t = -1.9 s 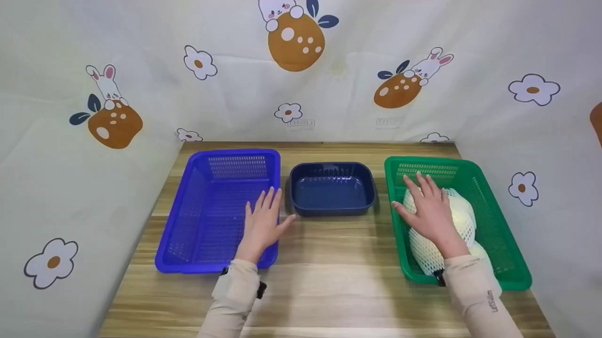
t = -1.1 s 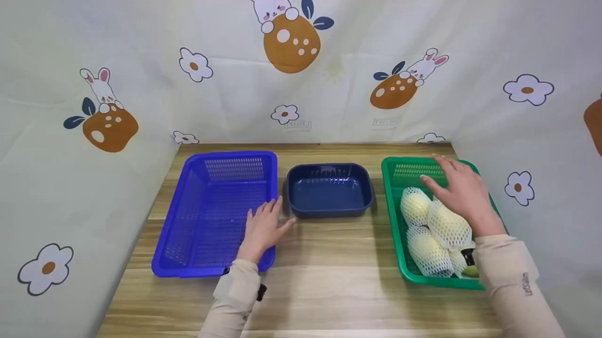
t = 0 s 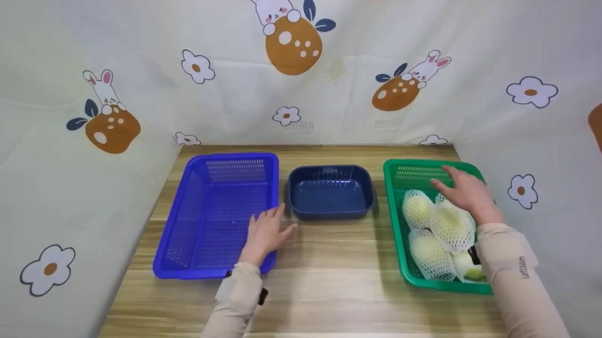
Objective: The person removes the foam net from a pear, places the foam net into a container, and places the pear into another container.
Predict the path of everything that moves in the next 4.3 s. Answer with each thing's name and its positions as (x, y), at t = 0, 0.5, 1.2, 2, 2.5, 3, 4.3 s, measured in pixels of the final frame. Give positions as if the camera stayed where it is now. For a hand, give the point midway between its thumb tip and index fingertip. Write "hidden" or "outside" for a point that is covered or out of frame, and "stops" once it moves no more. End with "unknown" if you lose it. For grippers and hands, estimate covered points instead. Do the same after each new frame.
right hand: (434, 177) (433, 186) (429, 194) (425, 204) (429, 210) (432, 217) (432, 222)

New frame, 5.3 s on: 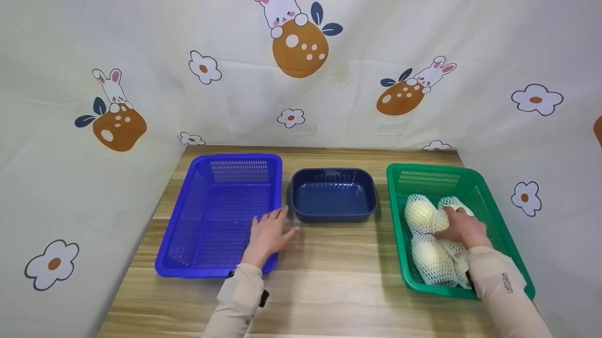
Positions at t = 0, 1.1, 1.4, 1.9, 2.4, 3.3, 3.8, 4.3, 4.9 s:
yellow pear: (446, 225) (441, 212) (434, 208) (422, 202) (409, 201) (379, 207) (363, 214) (356, 220) (350, 225)
white foam net: (444, 226) (440, 214) (433, 209) (420, 203) (407, 202) (377, 208) (362, 215) (354, 221) (348, 226)
right hand: (434, 225) (429, 211) (423, 205) (412, 200) (396, 199) (367, 205) (351, 214) (344, 220) (339, 226)

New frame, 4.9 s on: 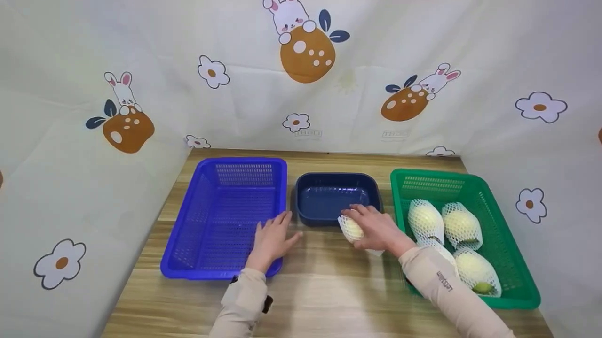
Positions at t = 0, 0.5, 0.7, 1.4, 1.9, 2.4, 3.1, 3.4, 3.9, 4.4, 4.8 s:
yellow pear: (355, 229) (351, 232) (348, 233) (339, 237) (337, 239) (337, 241) (336, 243) (336, 247) (333, 250) stops
white foam net: (353, 230) (349, 233) (346, 233) (337, 238) (336, 240) (335, 242) (334, 244) (334, 247) (332, 251) stops
right hand: (344, 230) (341, 234) (339, 235) (329, 239) (328, 241) (327, 242) (326, 246) (327, 248) (325, 253) stops

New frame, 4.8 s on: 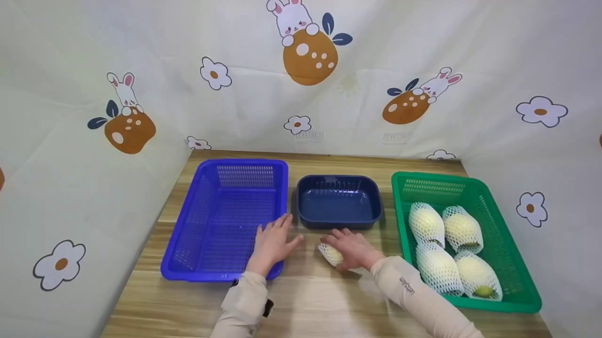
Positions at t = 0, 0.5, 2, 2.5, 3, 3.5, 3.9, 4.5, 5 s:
left hand: (293, 228) (296, 229) (325, 243) (328, 245) (331, 247) stops
right hand: (326, 257) (327, 256) (337, 248) (337, 250) (338, 253) (336, 253) (337, 253) stops

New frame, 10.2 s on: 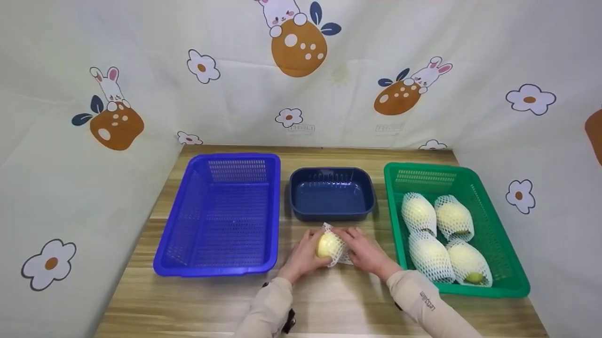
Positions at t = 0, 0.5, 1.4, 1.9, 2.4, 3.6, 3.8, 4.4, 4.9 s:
yellow pear: (328, 246) (328, 249) (327, 251) (327, 254) (322, 252) (322, 242) (319, 239) (306, 226) (292, 216)
white foam net: (336, 246) (337, 248) (338, 250) (341, 253) (342, 250) (350, 235) (350, 232) (351, 225) (352, 218)
left hand: (326, 246) (326, 248) (326, 251) (327, 254) (323, 252) (320, 244) (318, 240) (305, 227) (291, 218)
right hand: (336, 242) (340, 243) (335, 245) (339, 244) (342, 242) (354, 229) (355, 226) (357, 219) (358, 211)

